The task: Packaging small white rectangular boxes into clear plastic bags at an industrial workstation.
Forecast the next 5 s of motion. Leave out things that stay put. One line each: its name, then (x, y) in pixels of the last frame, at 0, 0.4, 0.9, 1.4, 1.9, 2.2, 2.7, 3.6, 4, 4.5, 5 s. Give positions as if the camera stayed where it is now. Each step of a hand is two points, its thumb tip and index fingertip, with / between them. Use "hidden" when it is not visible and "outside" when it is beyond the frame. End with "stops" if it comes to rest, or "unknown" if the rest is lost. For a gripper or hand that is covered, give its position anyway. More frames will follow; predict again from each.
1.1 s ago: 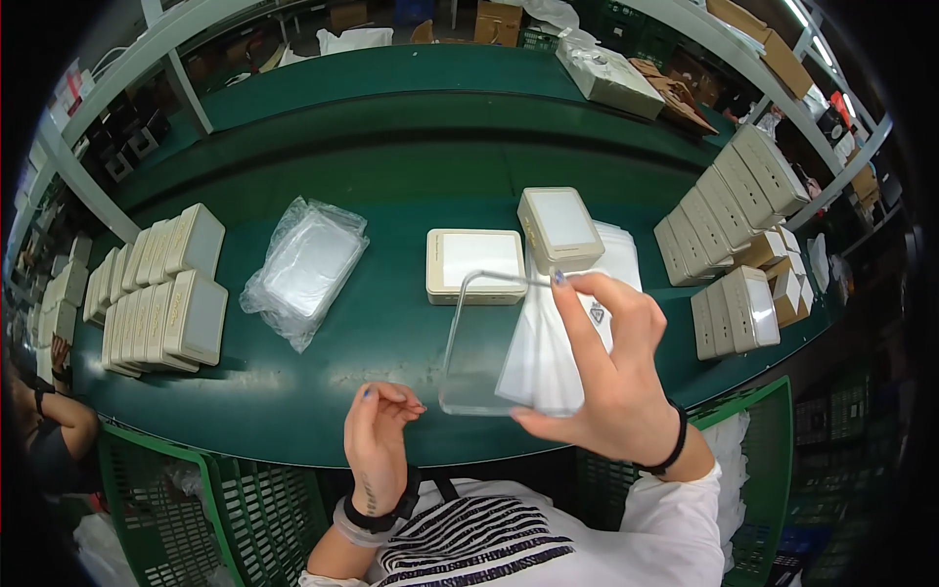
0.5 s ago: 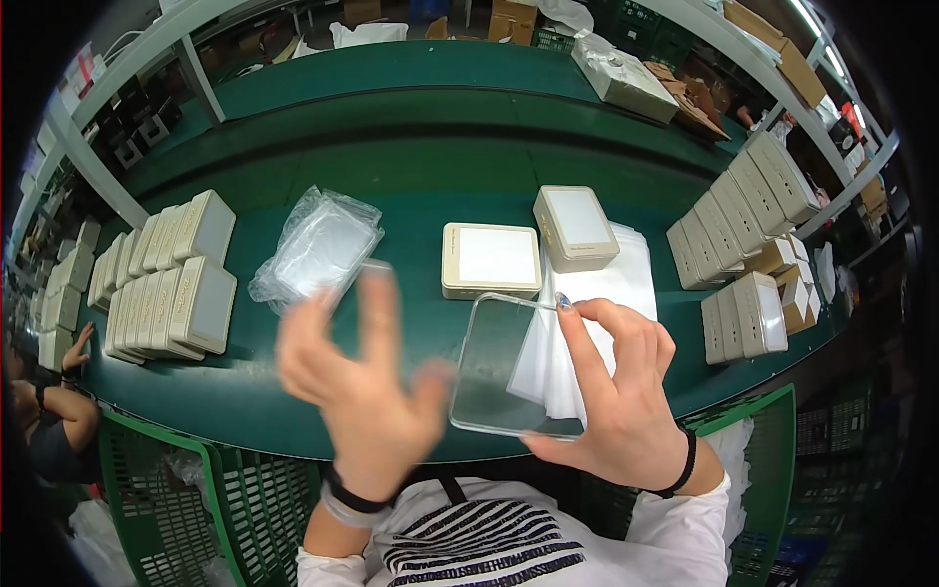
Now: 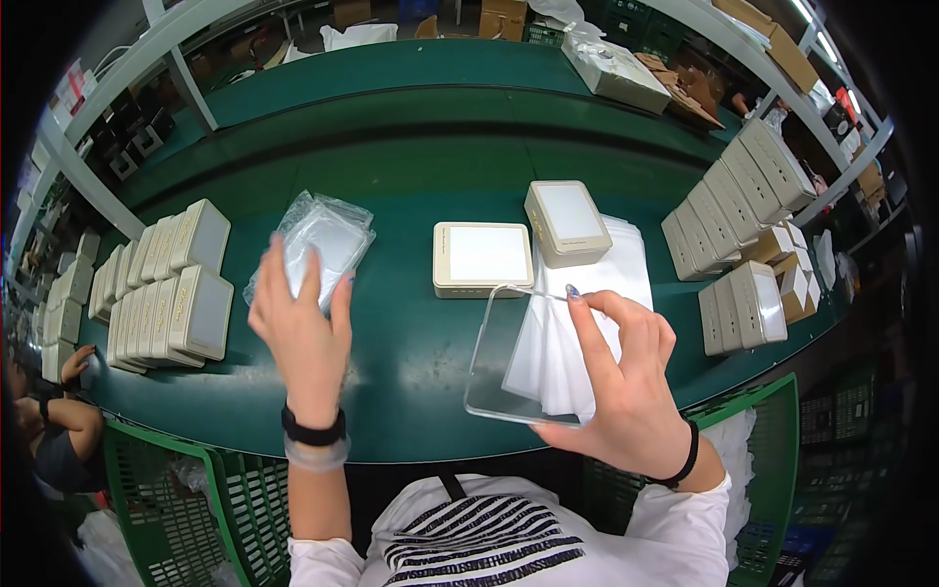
clear plastic cover: (528, 357) (573, 307) (567, 312) (586, 305) (445, 368) (444, 369) (455, 373) (440, 367) (797, 288) (787, 288) hidden
cream rectangular box with white face: (483, 258) (483, 258) (483, 258) (466, 299) (439, 369) (438, 371) (455, 373) (444, 372) (788, 291) (780, 293) hidden
left hand: (353, 290)/(323, 257) (507, 278)/(489, 230) (433, 224)/(411, 205) (442, 339)/(429, 240) (415, 426)/(377, 318) (426, 427)/(402, 328) (421, 433)/(402, 337) (410, 417)/(387, 329) (333, 451)/(325, 415) (367, 458)/(366, 427) (381, 466)/(369, 432)
right hand: (558, 418)/(579, 301) (589, 361)/(614, 264) (582, 367)/(602, 273) (586, 362)/(608, 273) (471, 411)/(444, 330) (470, 417)/(445, 330) (510, 417)/(482, 323) (486, 409)/(461, 330) (785, 333)/(819, 300) (772, 295)/(811, 268) (529, 229)/(564, 168)

